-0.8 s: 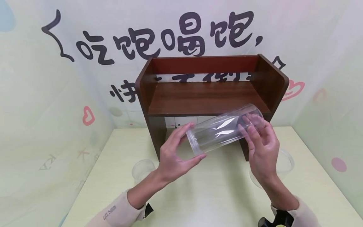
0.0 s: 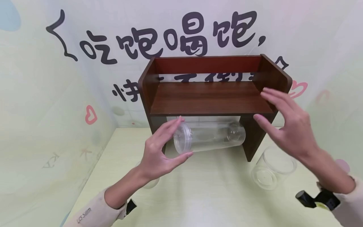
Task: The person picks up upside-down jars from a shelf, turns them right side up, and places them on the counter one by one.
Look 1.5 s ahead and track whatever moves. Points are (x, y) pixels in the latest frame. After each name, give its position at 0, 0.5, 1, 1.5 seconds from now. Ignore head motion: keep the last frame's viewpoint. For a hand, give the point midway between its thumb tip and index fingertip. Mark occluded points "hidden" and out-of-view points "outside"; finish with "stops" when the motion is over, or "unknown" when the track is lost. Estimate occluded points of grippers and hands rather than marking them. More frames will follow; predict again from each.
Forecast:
tall clear plastic jar: (210, 136) (205, 149) (195, 160) hidden
left hand: (184, 136) (188, 144) (190, 150) unknown
right hand: (251, 104) (261, 83) (261, 83) unknown

